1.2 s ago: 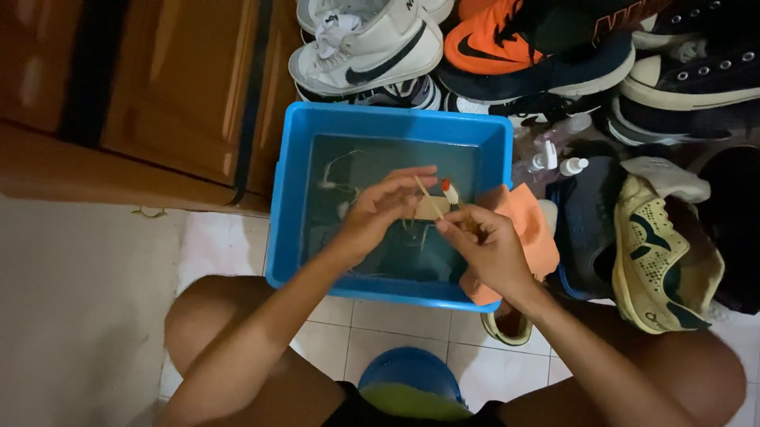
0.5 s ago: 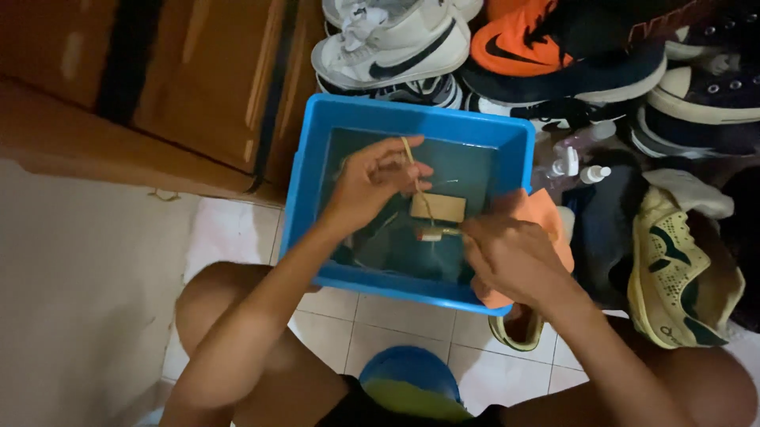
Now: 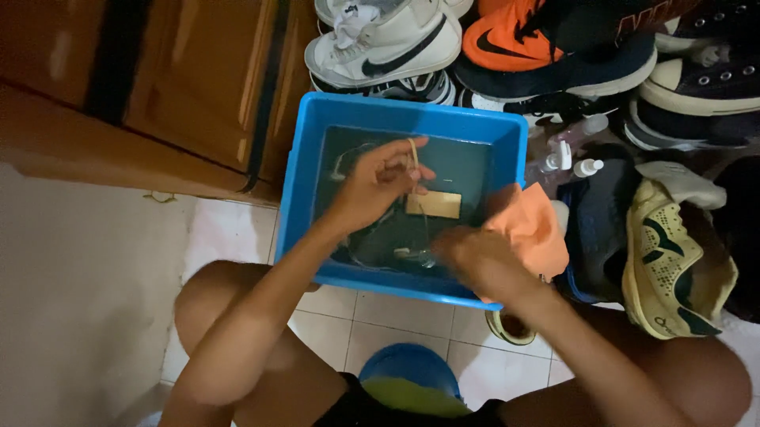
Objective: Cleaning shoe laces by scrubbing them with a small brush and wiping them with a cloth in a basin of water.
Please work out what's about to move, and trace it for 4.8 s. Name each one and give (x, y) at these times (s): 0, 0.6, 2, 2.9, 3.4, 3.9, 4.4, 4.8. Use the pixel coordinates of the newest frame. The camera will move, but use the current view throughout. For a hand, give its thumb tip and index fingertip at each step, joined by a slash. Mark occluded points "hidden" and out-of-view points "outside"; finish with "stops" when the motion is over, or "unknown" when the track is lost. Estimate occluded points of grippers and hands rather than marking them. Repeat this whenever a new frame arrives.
toothbrush with red and white bristles: (435, 254) (458, 213) (462, 203) (447, 211) (451, 220) (458, 222) (458, 232) (458, 229)
beige shoelace: (418, 184) (425, 216) (435, 208) (430, 208) (431, 213) (432, 213) (431, 208) (434, 200)
left hand: (418, 170)/(424, 136) (436, 206)/(444, 163) (439, 217)/(443, 222) (436, 216)/(445, 202) (438, 225)/(455, 183) (433, 225)/(451, 182) (435, 228)/(441, 177) (439, 216)/(439, 163)
right hand: (448, 250)/(445, 257) (466, 231)/(451, 199) (475, 235)/(455, 184) (464, 246)/(441, 194) (474, 259)/(447, 204) (478, 264)/(455, 208) (475, 268)/(453, 222) (470, 259)/(453, 216)

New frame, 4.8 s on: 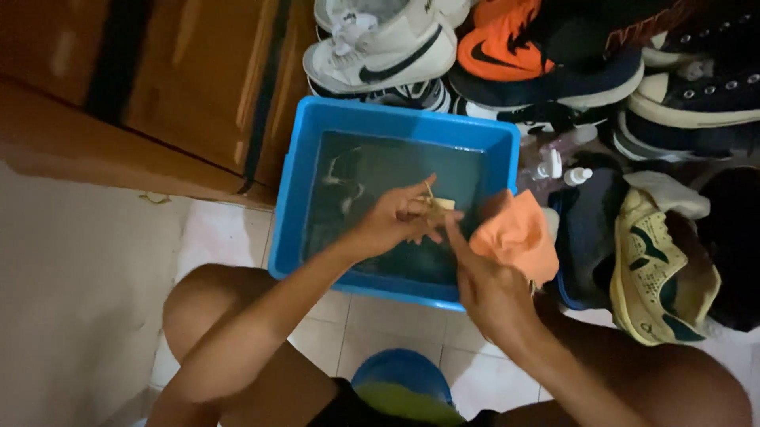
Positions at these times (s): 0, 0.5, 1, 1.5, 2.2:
toothbrush with red and white bristles: (452, 235) (454, 211) (473, 196) (477, 193) (471, 209)
beige shoelace: (430, 206) (428, 207) (431, 202) (454, 211) (419, 193)
left hand: (434, 223)/(435, 171) (429, 230)/(433, 177) (432, 223)/(432, 168) (448, 215)/(452, 187) (417, 189)/(421, 146)
right hand: (464, 265)/(448, 222) (460, 249)/(445, 203) (478, 227)/(476, 193) (460, 218)/(457, 219) (471, 223)/(471, 207)

